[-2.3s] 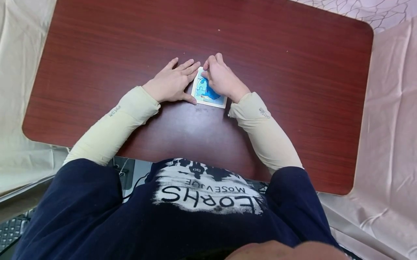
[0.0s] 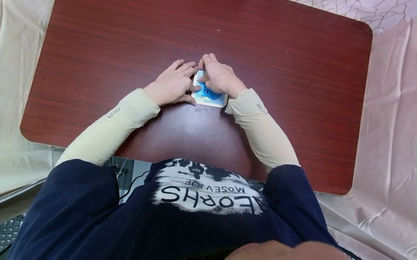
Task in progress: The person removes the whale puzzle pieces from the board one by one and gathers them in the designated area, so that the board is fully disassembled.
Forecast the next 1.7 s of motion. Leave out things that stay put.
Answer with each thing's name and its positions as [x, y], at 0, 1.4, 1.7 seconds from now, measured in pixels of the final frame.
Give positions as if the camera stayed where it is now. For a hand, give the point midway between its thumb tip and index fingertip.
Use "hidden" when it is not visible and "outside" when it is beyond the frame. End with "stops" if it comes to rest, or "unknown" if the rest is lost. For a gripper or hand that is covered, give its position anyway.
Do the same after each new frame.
pale corner puzzle piece with blue tab: [202, 74] [229, 68] [265, 80]
right hand: [204, 75] [234, 64] [268, 77]

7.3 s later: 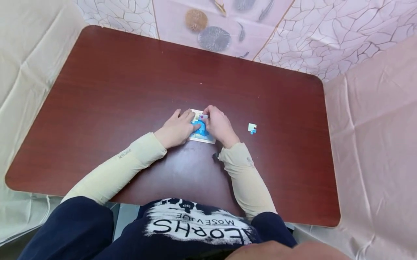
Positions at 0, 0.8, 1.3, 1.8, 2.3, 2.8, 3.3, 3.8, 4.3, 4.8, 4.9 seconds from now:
puzzle piece with pink ball: [203, 117] [202, 118] [202, 118] [202, 117] [201, 117] [202, 118] [203, 118] [203, 117] [203, 117] [216, 100] [216, 99]
right hand: [208, 118] [206, 118] [206, 119] [207, 117] [206, 117] [207, 119] [207, 118] [208, 118] [207, 116] [219, 101] [220, 100]

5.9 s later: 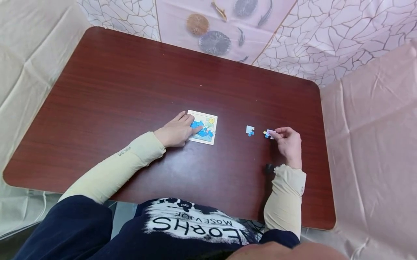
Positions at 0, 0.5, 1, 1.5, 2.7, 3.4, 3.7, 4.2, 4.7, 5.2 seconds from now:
right hand: [276, 132] [272, 132] [272, 134] [272, 127] [213, 125] [212, 130] [214, 124] [212, 129] [212, 125] [214, 126]

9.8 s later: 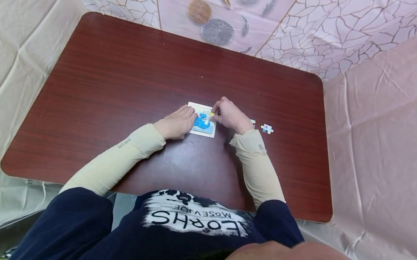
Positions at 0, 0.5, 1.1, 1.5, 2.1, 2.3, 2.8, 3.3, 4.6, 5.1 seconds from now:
puzzle piece with yellow sun: [210, 115] [211, 115] [215, 111] [234, 107] [286, 128] [284, 130] [282, 131] stops
left hand: [194, 123] [194, 123] [197, 122] [201, 122] [202, 123] [203, 123] [202, 123] [201, 119] [195, 118] [197, 116]
right hand: [216, 116] [216, 116] [220, 111] [240, 104] [290, 125] [289, 128] [287, 128] [252, 112] [197, 114] [197, 116]

